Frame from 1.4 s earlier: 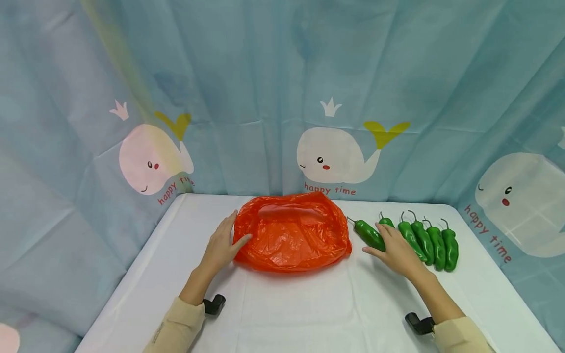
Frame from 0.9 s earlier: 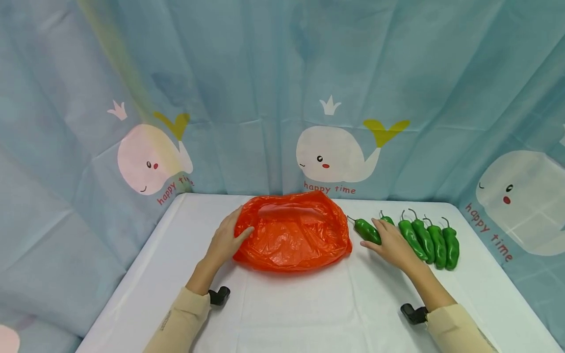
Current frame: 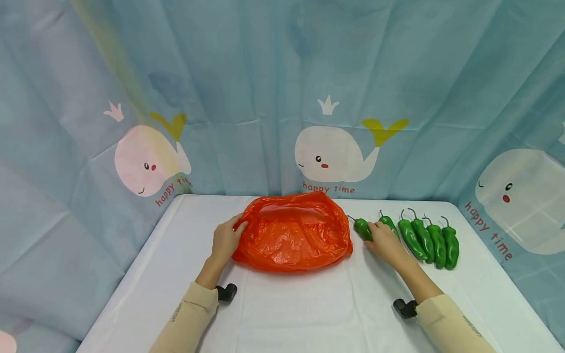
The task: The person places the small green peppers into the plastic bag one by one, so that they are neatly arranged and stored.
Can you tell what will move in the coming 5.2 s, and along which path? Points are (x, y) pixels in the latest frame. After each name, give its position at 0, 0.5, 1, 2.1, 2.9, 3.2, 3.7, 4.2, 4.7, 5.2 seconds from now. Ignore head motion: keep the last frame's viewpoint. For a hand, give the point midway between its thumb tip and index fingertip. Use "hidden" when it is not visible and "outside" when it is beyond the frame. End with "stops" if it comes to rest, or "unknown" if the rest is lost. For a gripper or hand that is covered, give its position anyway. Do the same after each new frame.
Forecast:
small green pepper: (366, 233) (366, 234) (368, 233) (366, 219) (339, 210) (328, 208) (307, 213) (291, 222) (283, 233) (280, 237)
right hand: (363, 235) (363, 238) (363, 235) (360, 216) (333, 206) (321, 205) (298, 211) (281, 219) (272, 231) (270, 234)

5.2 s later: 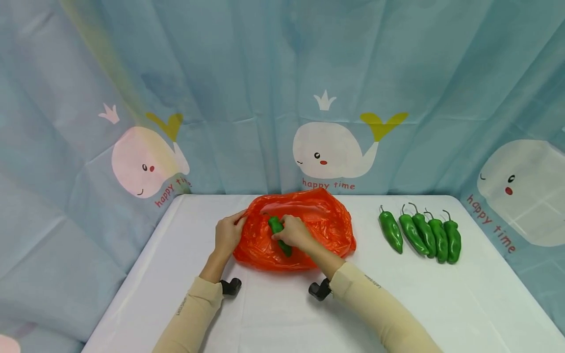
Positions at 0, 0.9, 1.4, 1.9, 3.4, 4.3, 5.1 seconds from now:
right hand: (270, 233) (260, 240) (270, 231) (288, 221) (369, 212) (384, 222) (385, 224)

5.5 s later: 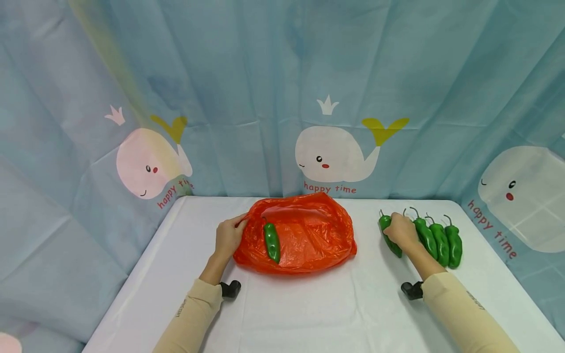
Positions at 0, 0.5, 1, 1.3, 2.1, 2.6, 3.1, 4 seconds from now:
small green pepper: (390, 236) (389, 237) (387, 235) (385, 231) (381, 220) (376, 212) (366, 206) (344, 201)
right hand: (387, 229) (386, 229) (384, 226) (382, 222) (377, 210) (371, 202) (360, 195) (337, 191)

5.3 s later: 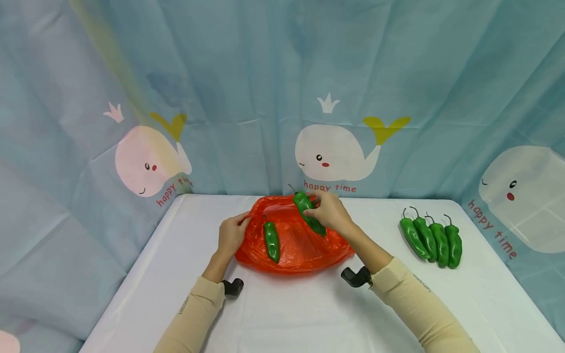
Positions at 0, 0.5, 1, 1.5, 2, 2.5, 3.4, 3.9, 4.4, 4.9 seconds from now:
small green pepper: (309, 214) (302, 224) (298, 231) (295, 236) (291, 238) (288, 240) (281, 244) stops
right hand: (299, 206) (291, 217) (287, 224) (285, 230) (281, 231) (279, 231) (274, 237) (276, 237) (284, 233) (297, 222)

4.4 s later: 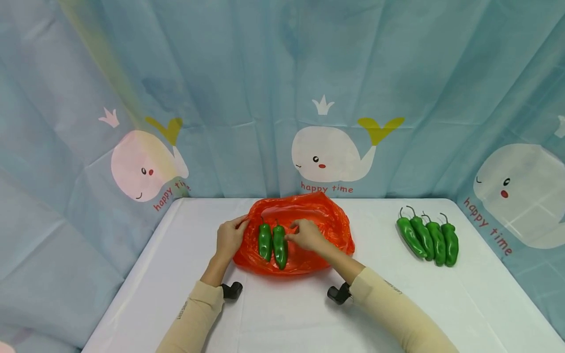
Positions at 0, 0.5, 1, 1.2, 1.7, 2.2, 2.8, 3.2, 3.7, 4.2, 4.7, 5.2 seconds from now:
right hand: (281, 235) (294, 224) (312, 213) (322, 207) (347, 202) (372, 199) (390, 210) (395, 218) (400, 224) (401, 232) stops

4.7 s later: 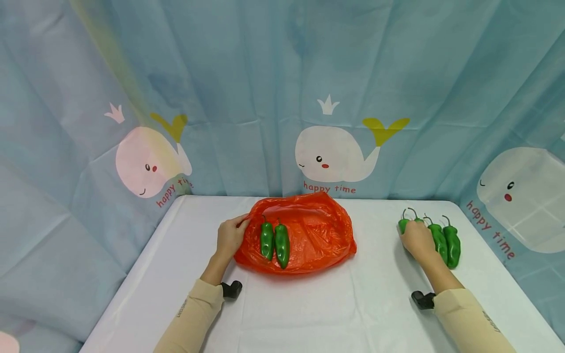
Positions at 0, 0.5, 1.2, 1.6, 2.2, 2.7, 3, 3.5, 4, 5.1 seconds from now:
small green pepper: (408, 235) (406, 235) (404, 236) (404, 236) (402, 232) (397, 225) (395, 222) (390, 217) (388, 217) (361, 213)
right hand: (403, 237) (401, 236) (400, 237) (400, 232) (397, 225) (392, 219) (391, 214) (385, 209) (383, 210) (354, 207)

